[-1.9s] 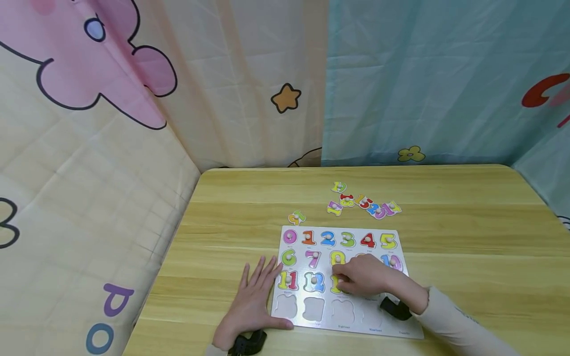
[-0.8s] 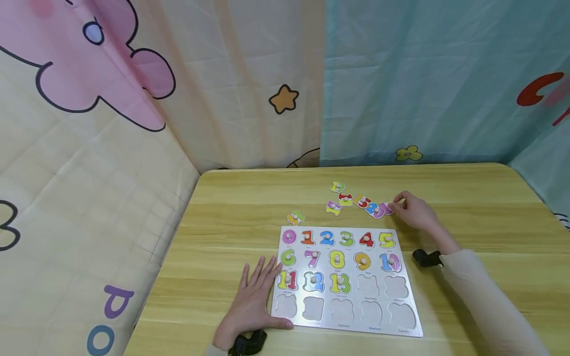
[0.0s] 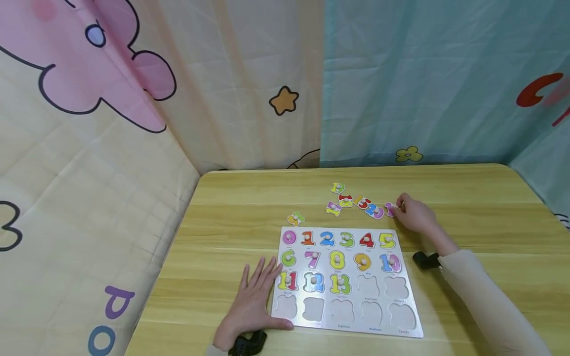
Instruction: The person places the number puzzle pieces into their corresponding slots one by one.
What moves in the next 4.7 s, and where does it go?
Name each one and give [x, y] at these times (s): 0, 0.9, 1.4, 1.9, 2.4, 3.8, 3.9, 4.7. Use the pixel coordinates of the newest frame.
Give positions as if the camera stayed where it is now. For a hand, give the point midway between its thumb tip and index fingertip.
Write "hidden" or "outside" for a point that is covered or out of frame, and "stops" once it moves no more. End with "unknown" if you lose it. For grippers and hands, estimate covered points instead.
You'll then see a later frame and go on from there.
pink and yellow number 14 piece: [392, 210] [368, 278] [364, 284] stops
orange and red number 15 piece: [363, 203] [363, 203] [363, 203] [363, 203] [363, 203] [361, 203] [361, 203] [396, 274]
right hand: [395, 209] [371, 280] [364, 288] [363, 289] [364, 285] [364, 202] [364, 202] [399, 277]

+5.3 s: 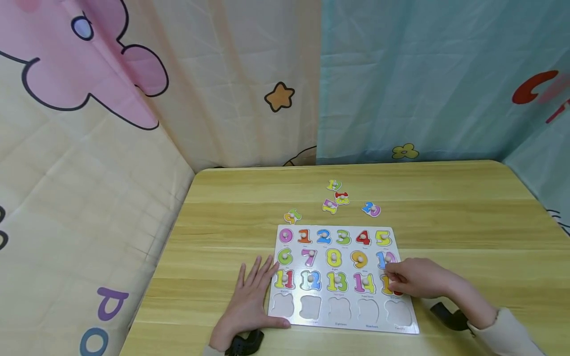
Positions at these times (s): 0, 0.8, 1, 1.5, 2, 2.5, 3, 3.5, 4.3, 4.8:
green and orange number 16 piece: [293, 216] [293, 216] [293, 216] [293, 216] [293, 216] [293, 216] [290, 217] [285, 246] [279, 306] [279, 306]
right hand: [391, 290] [390, 289] [390, 289] [380, 278] [312, 228] [289, 219] [291, 215] [285, 244] [279, 311] [279, 311]

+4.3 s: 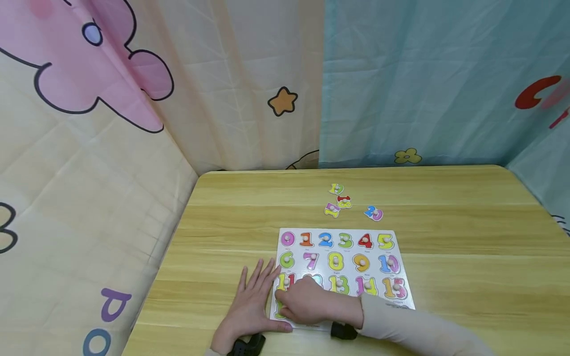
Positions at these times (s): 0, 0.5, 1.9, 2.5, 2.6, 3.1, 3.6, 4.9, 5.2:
yellow and purple number 17 piece: [332, 210] [332, 210] [332, 210] [329, 210] [329, 210] [326, 219] [311, 309] stops
right hand: [281, 313] [280, 314] [305, 245] [330, 211] [330, 211] [326, 224] [311, 307] [309, 315] [308, 314]

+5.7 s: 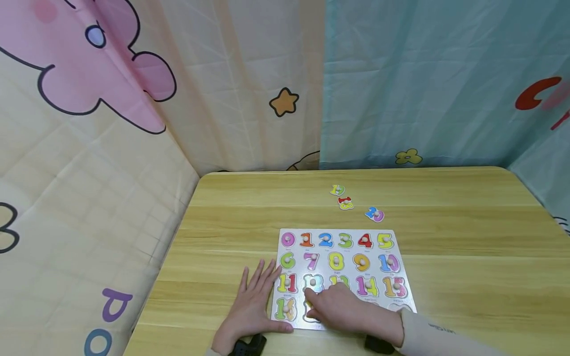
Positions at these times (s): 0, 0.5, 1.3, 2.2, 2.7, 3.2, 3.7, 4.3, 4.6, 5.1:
red and yellow number 18 piece: [346, 203] [346, 203] [343, 202] [340, 251] [343, 312] stops
right hand: [308, 312] [317, 268] [345, 204] [340, 254] [341, 315] [337, 314] [337, 314] [337, 315] [338, 284] [339, 192]

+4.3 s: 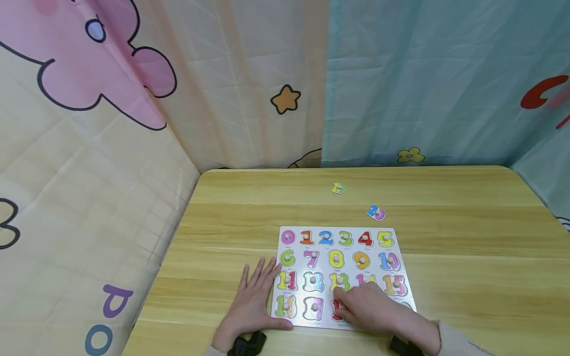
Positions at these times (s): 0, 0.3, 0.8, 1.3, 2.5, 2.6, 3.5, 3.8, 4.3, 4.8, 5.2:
yellow and green number 19 piece: [338, 188] [338, 188] [338, 188] [335, 186] [361, 286] [366, 298] [367, 312] stops
right hand: [337, 313] [338, 283] [340, 190] [337, 185] [360, 289] [364, 300] [366, 316] [365, 315] [367, 315] [373, 247] [379, 214]

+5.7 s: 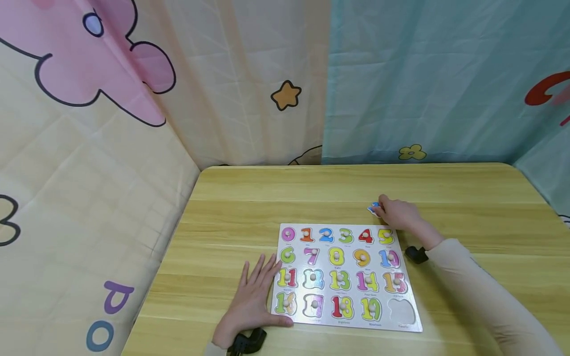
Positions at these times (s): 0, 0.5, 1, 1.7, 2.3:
blue and purple number 20 piece: [376, 208] [384, 221] [407, 301] [398, 310] [398, 310]
right hand: [378, 212] [387, 227] [408, 303] [398, 314] [398, 315]

